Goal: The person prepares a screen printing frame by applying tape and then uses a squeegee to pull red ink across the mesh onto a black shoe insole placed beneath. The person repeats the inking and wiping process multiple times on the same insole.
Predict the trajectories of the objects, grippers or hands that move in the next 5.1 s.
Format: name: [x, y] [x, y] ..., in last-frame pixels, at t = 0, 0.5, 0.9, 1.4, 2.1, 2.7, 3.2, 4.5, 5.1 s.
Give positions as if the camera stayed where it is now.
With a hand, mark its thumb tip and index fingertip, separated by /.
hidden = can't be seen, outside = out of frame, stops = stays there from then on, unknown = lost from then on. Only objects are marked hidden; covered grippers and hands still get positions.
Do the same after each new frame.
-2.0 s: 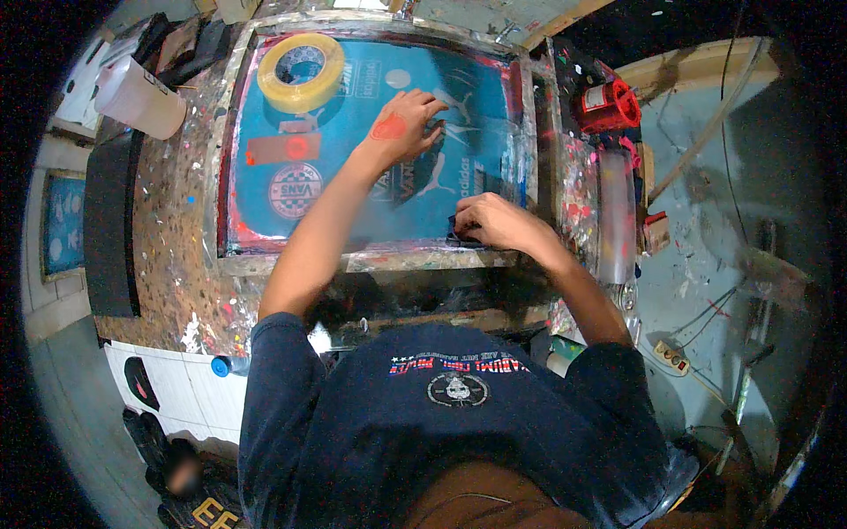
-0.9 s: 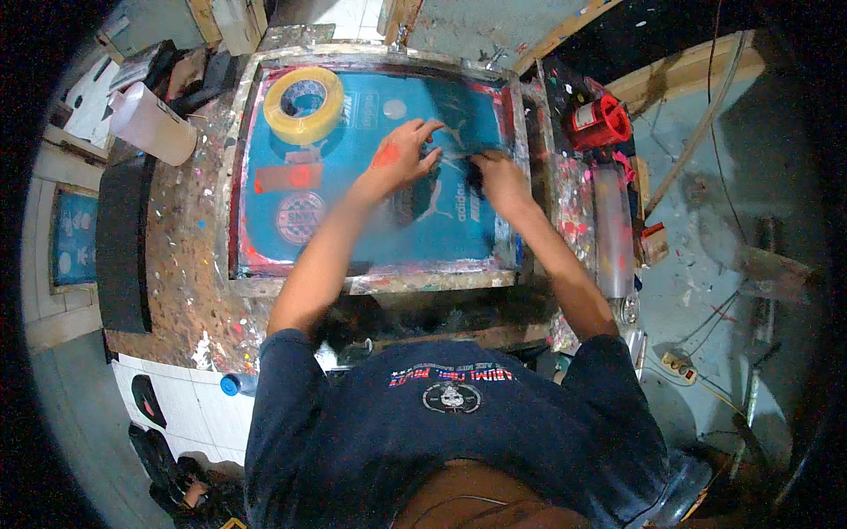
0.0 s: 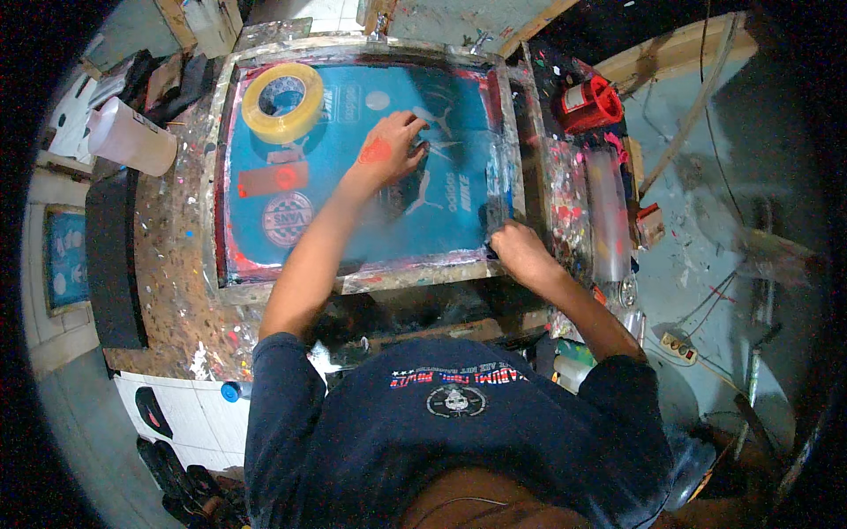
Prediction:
yellowish roll of clear tape: [283, 102] [283, 102] [283, 102] [283, 102] [283, 102] [283, 102] [279, 97] [391, 292] [385, 293]
small dark blue rag: [495, 222] [490, 245] [497, 210] [486, 202] [488, 155] [465, 173] [569, 175] stops
left hand: [425, 145]/[424, 127] [427, 145]/[428, 126] [427, 148]/[429, 129] [426, 148]/[428, 126] [427, 150]/[428, 131] [421, 145]/[425, 123] [311, 130]/[290, 109] [409, 324]/[394, 302] [412, 326]/[394, 304]
right hand: [504, 247]/[502, 247] [507, 248]/[494, 247] [502, 239]/[501, 238] [494, 220]/[481, 215] [493, 178]/[496, 175] [484, 172]/[466, 157] [430, 117]/[437, 94] [395, 300]/[411, 282] [398, 292]/[410, 270]

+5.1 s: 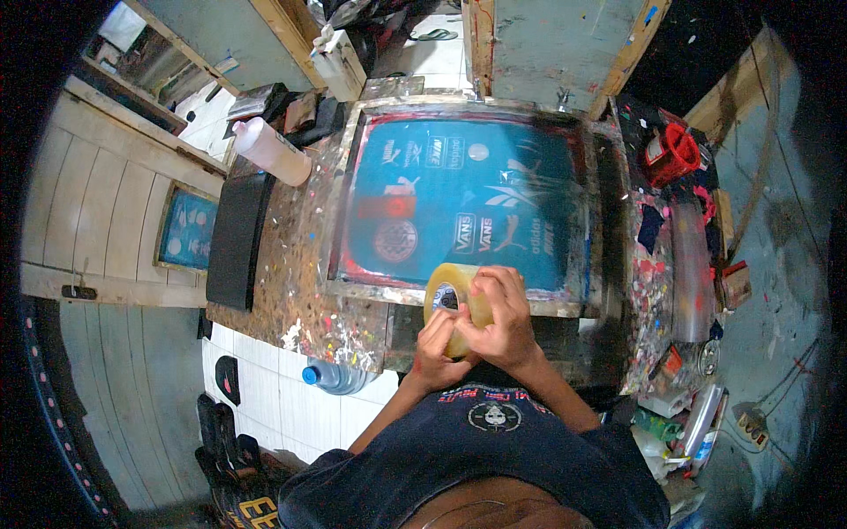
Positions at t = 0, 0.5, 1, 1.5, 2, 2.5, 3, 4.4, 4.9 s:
yellowish roll of clear tape: [455, 304] [460, 307] [465, 319] [464, 310] [464, 307] [466, 311] [464, 313] [472, 320] [450, 322]
left hand: [479, 346]/[466, 321] [481, 348]/[471, 325] [494, 362]/[474, 337] [490, 351]/[473, 324] [483, 353]/[471, 326] [490, 353]/[474, 328] [488, 358]/[469, 332] [478, 360]/[450, 332] [466, 333]/[443, 309]
right hand: [468, 307]/[477, 288] [476, 314]/[480, 292] [501, 324]/[497, 312] [484, 319]/[488, 291] [478, 312]/[489, 294] [484, 316]/[493, 295] [493, 312]/[492, 302] [511, 328]/[509, 320] [550, 331]/[548, 326]

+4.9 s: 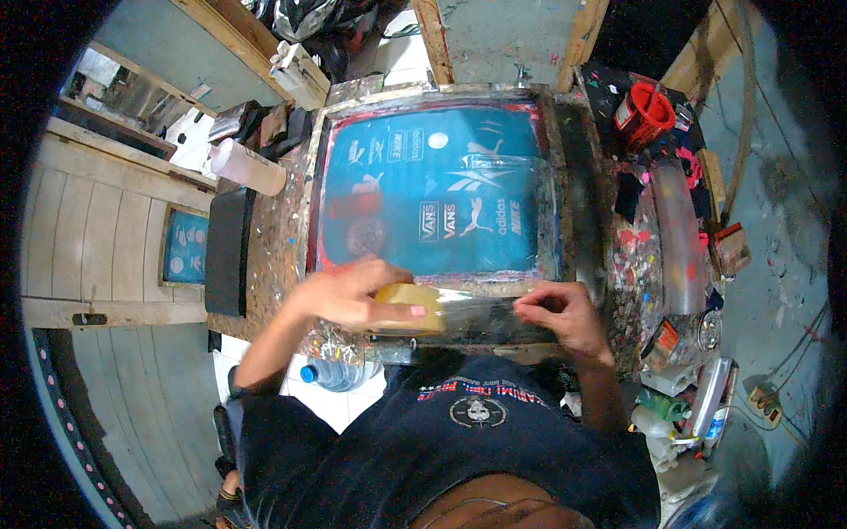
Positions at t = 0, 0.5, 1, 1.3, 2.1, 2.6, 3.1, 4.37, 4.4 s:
yellowish roll of clear tape: [408, 307] [337, 327] [312, 335] [332, 212] [367, 132] stops
strip of clear tape: [479, 308] [572, 433] [613, 368] [580, 271] [498, 146] [512, 147] [506, 151] [514, 172] [514, 172]
left hand: [418, 316]/[402, 295] [365, 465]/[374, 458] [322, 449]/[307, 438] [363, 263]/[346, 210] [487, 181]/[486, 123] [478, 155]/[474, 154] [478, 145]/[472, 147] [489, 166]/[480, 164] [489, 167]/[480, 163]
right hand: [517, 312]/[515, 306] [733, 372]/[725, 383] [637, 325]/[637, 330] [592, 261]/[593, 254] [522, 143]/[516, 129] [548, 139]/[551, 134] [539, 142]/[543, 139] [547, 167]/[553, 154] [547, 167]/[553, 155]

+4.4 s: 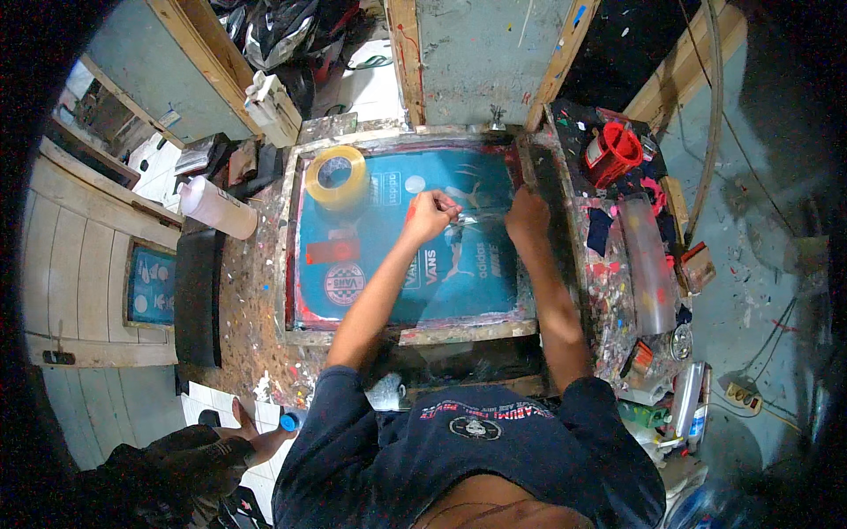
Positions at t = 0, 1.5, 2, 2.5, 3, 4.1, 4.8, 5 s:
small dark blue rag: [597, 229] [597, 229] [597, 229] [597, 229] hidden [498, 230] [511, 246] [520, 307]
left hand: [459, 209]/[449, 205] [462, 224]/[471, 204] [453, 214]/[460, 209] [452, 211]/[460, 206] [462, 215]/[463, 203] [412, 302]/[406, 285] [412, 298]/[404, 283] unknown
right hand: [516, 207]/[521, 194] [491, 228]/[491, 206] [513, 206]/[510, 204] [510, 199]/[509, 194] [562, 176]/[562, 164] [517, 241]/[504, 229] [523, 255]/[512, 245] [537, 302]/[525, 300]

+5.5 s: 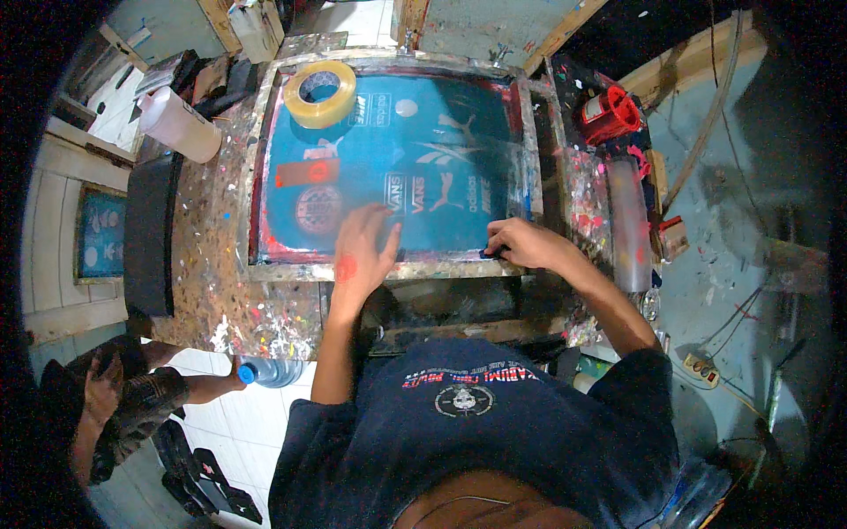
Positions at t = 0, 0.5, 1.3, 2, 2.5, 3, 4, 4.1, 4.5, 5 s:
small dark blue rag: [492, 251] [481, 245] [506, 186] [510, 182] [497, 124] [463, 141] [495, 142] [503, 141] [505, 149] [476, 152]
left hand: [395, 228]/[388, 212] [396, 227]/[388, 213] [395, 228]/[387, 213] [401, 229]/[394, 211] [408, 218]/[401, 202] [440, 173]/[450, 146] [444, 169]/[449, 147] [440, 169]/[445, 147] [443, 168]/[449, 147] [448, 141]/[446, 135]
right hand: [503, 253]/[487, 248] [487, 249]/[481, 242] [509, 196]/[510, 193] [513, 203]/[516, 197] [507, 136]/[494, 125] [472, 158]/[459, 145] [472, 166]/[479, 153] [477, 163]/[487, 144] [483, 170]/[489, 158] [457, 175]/[453, 159]

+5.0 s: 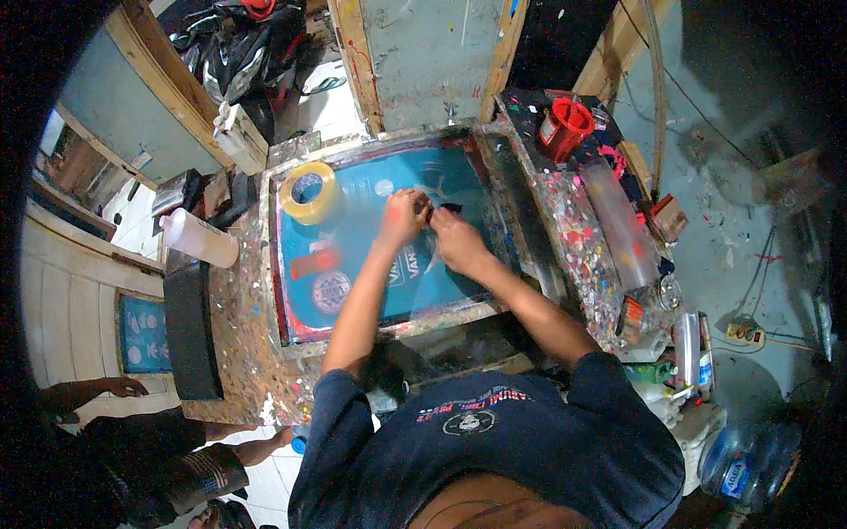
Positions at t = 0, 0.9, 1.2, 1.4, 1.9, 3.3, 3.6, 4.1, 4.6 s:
yellowish roll of clear tape: [310, 193] [310, 193] [310, 193] [310, 193] [310, 193] [303, 188] [297, 199] [305, 272] [336, 326]
small dark blue rag: [447, 210] [477, 207] [437, 222] [443, 236] [491, 246] hidden hidden hidden [469, 250]
left hand: [428, 207]/[425, 202] [459, 204]/[460, 200] [425, 210]/[429, 197] [391, 226]/[385, 207] [392, 317]/[384, 303] [316, 217]/[306, 199] [315, 229]/[304, 210] [328, 296]/[306, 287] [338, 346]/[324, 338]
right hand: [443, 234]/[437, 221] [480, 223]/[480, 208] [447, 242]/[427, 232] [447, 250]/[435, 245] [492, 256]/[491, 256] [493, 268]/[491, 269] [493, 274]/[493, 275] [488, 271]/[486, 274] [474, 246]/[472, 246]

